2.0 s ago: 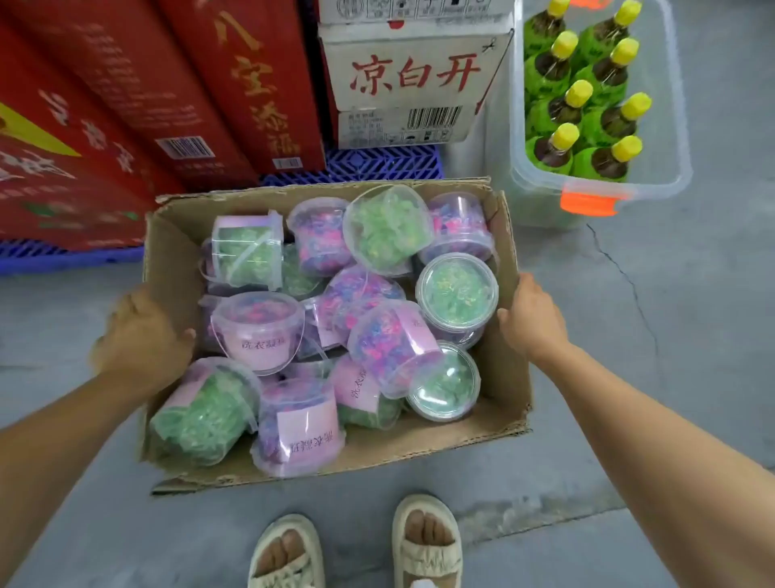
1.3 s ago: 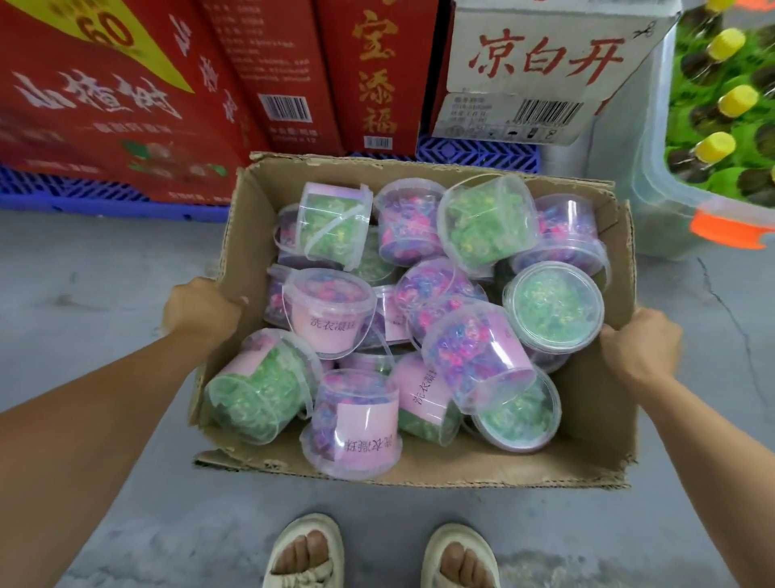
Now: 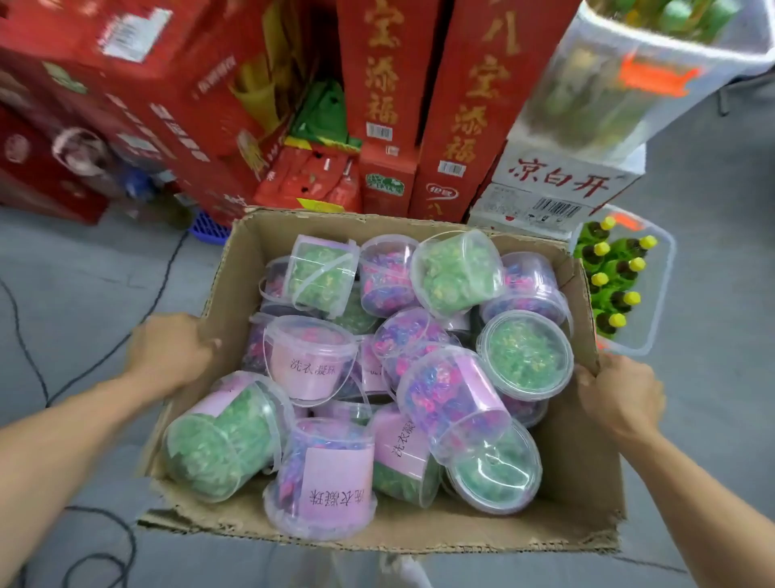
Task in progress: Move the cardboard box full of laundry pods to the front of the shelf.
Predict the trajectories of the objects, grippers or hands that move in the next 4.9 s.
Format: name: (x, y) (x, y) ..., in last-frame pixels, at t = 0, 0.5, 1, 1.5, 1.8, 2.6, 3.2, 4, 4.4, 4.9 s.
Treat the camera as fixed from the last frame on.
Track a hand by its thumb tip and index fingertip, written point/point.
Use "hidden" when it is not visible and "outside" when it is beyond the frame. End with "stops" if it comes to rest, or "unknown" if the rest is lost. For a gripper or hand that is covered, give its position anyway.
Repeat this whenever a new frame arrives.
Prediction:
open cardboard box: (390, 386) (240, 328) outside outside outside outside outside outside outside outside
left hand: (218, 334)/(200, 351) outside outside outside unknown
right hand: (580, 367)/(587, 375) (611, 216)/(622, 238) outside outside outside outside outside outside outside outside

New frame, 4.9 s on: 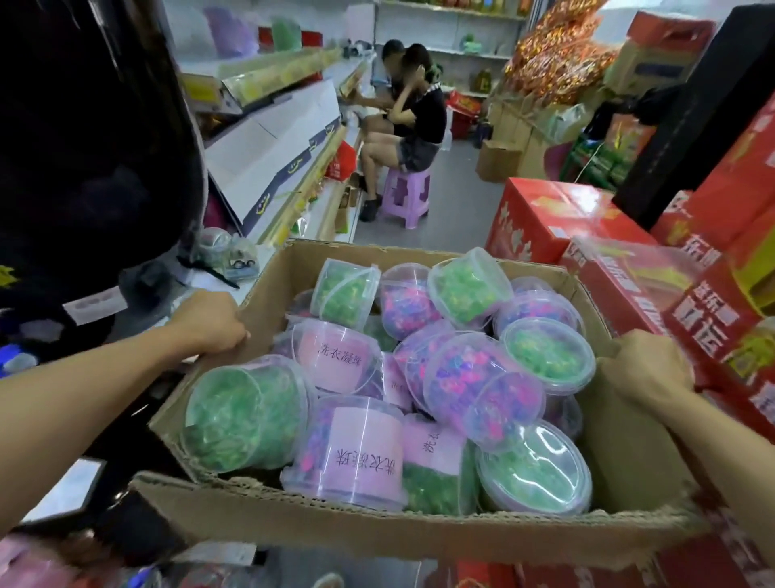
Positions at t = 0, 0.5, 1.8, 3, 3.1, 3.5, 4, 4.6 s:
open cardboard box: (424, 388) (412, 285) (409, 191) (410, 158) (409, 159) (409, 161) (411, 170) (406, 200)
left hand: (247, 334)/(226, 334) (278, 241)/(263, 234) (325, 172)/(321, 166) (352, 152)/(349, 150) (352, 154)/(350, 151) (361, 162)/(354, 164) (378, 183)/(377, 189) (397, 223)/(400, 227)
right hand: (601, 357)/(613, 355) (549, 265)/(561, 268) (487, 174)/(494, 173) (461, 147)/(464, 149) (457, 147)/(461, 150) (446, 144)/(448, 148) (425, 146)/(426, 148) (400, 176)/(398, 177)

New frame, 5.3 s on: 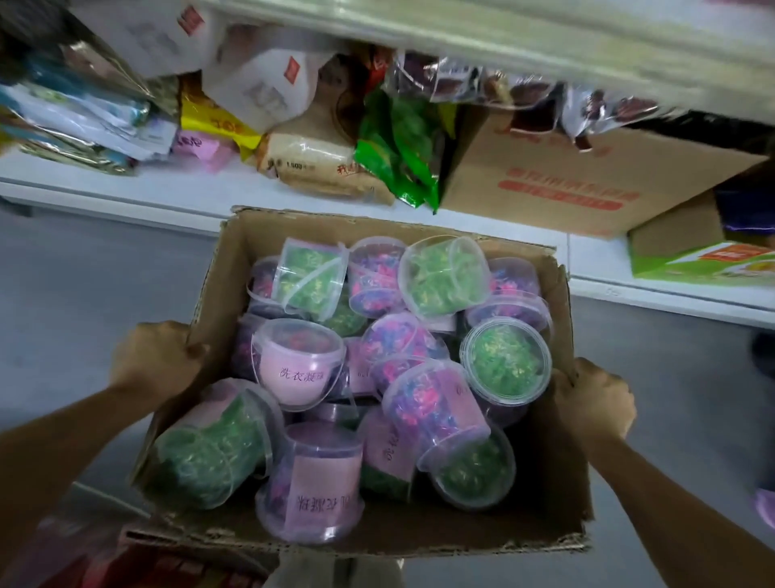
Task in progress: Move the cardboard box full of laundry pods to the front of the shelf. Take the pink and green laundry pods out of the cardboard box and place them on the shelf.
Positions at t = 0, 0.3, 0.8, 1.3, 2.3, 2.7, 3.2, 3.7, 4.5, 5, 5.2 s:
open cardboard box: (375, 382) (378, 351) (382, 351) (382, 346) (382, 350) (382, 350) (382, 350) (382, 350) (382, 350) hidden hidden
tub of pink laundry pods: (298, 361) (298, 361) (298, 361) (298, 361) (322, 342) (329, 345) (339, 348) (336, 317) hidden hidden hidden
tub of pink laundry pods: (435, 412) (435, 412) (435, 412) (435, 412) (412, 380) (422, 403) (428, 407) (463, 341) hidden hidden hidden
left hand: (201, 341)/(187, 349) (239, 325)/(225, 335) (259, 327)/(247, 337) (262, 330)/(246, 340) (317, 326)/(284, 331) (326, 339)/(293, 329) (340, 342)/(302, 320) (324, 284)/(306, 307) unknown
right hand: (560, 372)/(575, 383) (521, 346)/(534, 359) (497, 352)/(508, 367) (505, 355)/(515, 358) (413, 346)/(447, 364) (410, 366)/(426, 379) (429, 389)/(450, 400) (481, 326)/(490, 335) unknown

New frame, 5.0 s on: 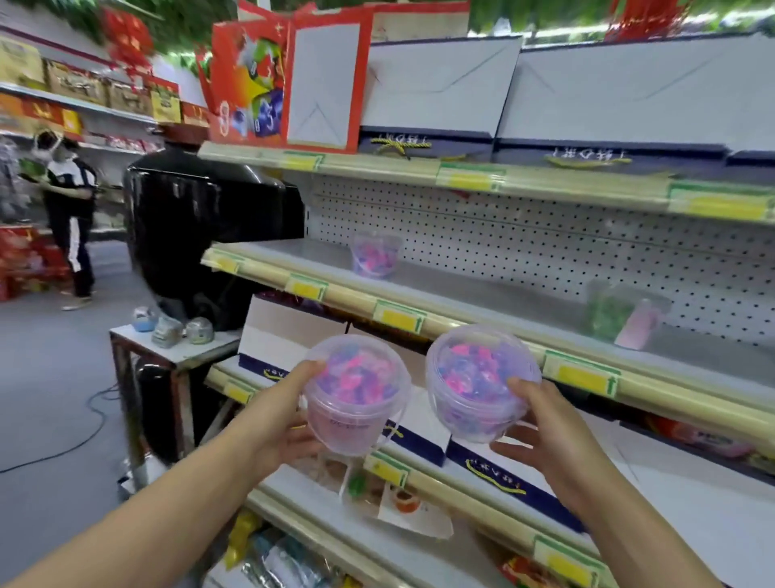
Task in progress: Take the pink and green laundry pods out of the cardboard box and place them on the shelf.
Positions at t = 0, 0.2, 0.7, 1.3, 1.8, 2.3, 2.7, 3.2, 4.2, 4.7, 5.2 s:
tub of pink laundry pods: (355, 392) (342, 340) (287, 236) (273, 225) (273, 227) (264, 223) (271, 222) (244, 206) hidden hidden hidden
tub of pink laundry pods: (482, 382) (463, 332) (375, 250) (328, 238) (331, 246) (314, 245) (327, 241) (333, 243) stops
left hand: (330, 364)/(330, 386) (319, 318)/(319, 335) (274, 218)/(280, 231) (268, 206)/(272, 226) (284, 242)/(269, 211) (276, 232)/(265, 211) (279, 232)/(272, 211) (286, 240)/(292, 209) (382, 432)/(407, 408) outside/(430, 586) outside
right hand: (505, 381)/(498, 379) (481, 329)/(480, 331) (374, 241)/(373, 244) (322, 223)/(325, 231) (325, 223)/(328, 237) (295, 240)/(315, 219) (311, 236)/(331, 217) (358, 243)/(375, 231) (413, 487)/(437, 450) outside outside

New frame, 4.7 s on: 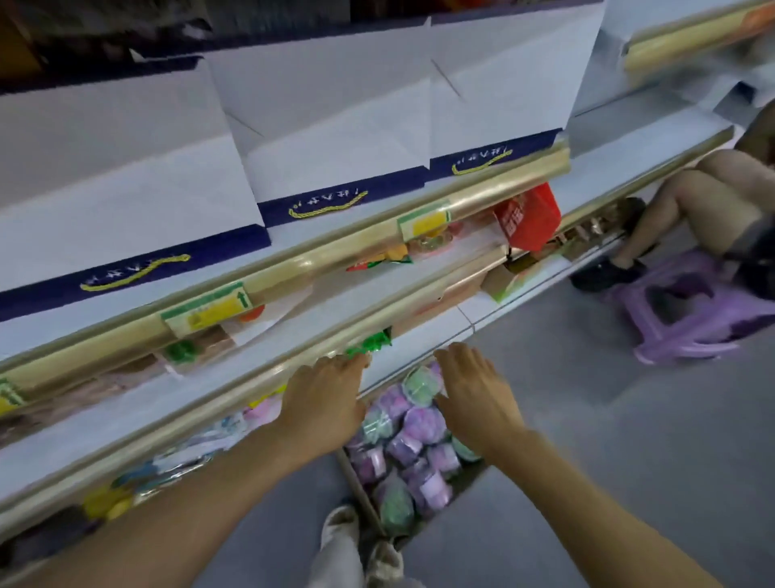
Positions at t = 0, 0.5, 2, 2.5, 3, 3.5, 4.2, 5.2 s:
tub of green laundry pods: (377, 423) (377, 423) (372, 420) (386, 407) (390, 348) (396, 60) outside outside
tub of green laundry pods: (421, 386) (421, 386) (418, 386) (425, 377) (463, 299) (595, 2) outside outside
left hand: (371, 394)/(370, 353) (370, 416)/(360, 393) (390, 421)/(361, 420) (373, 406)/(359, 407) (360, 339)/(347, 346) (286, 25)/(273, 56) unknown
right hand: (446, 410)/(442, 370) (449, 398)/(446, 369) (415, 404)/(421, 375) (431, 370)/(443, 357) (482, 282)/(483, 280) outside/(616, 4) outside outside

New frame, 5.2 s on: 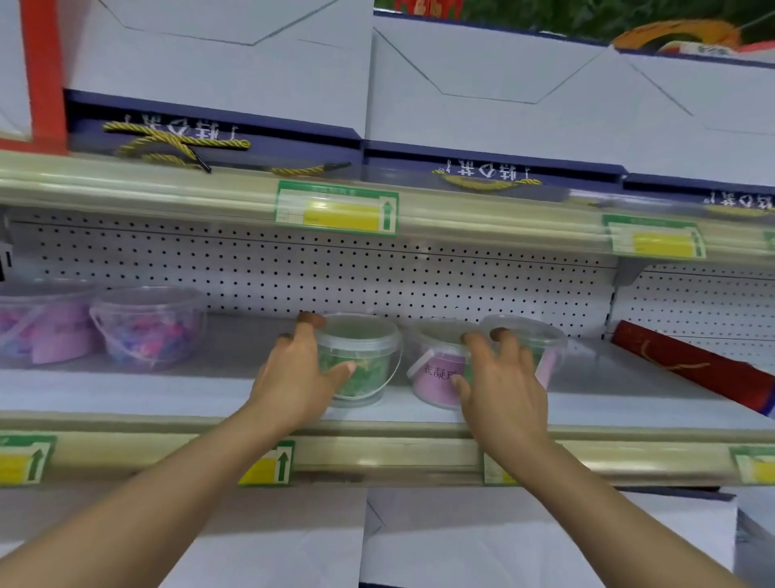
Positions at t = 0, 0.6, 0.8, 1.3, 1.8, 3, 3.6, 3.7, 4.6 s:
tub of green laundry pods: (357, 356) (383, 335) (385, 336) (400, 361) hidden hidden hidden hidden hidden
tub of green laundry pods: (446, 363) (450, 340) (451, 341) (483, 373) hidden hidden hidden hidden hidden
left hand: (353, 357)/(322, 320) (371, 346)/(356, 306) (382, 357)/(372, 294) (485, 562)/(497, 495) outside outside outside outside outside
right hand: (453, 373)/(467, 334) (463, 354)/(478, 308) (462, 373)/(473, 310) (548, 562)/(548, 492) outside outside outside outside outside

